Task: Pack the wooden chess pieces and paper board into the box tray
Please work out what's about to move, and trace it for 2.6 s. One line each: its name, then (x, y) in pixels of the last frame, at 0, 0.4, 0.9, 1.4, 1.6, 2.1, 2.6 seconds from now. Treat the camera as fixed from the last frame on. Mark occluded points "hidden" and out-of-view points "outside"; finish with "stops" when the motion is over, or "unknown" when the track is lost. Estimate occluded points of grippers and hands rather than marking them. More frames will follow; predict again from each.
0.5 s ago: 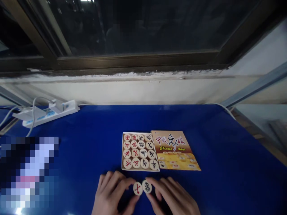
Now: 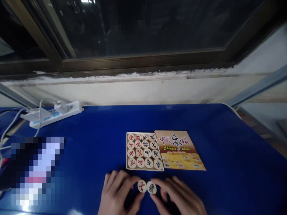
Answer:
round wooden chess piece with black character: (152, 188) (152, 191) (154, 194) (152, 193) (152, 193) (153, 192) hidden

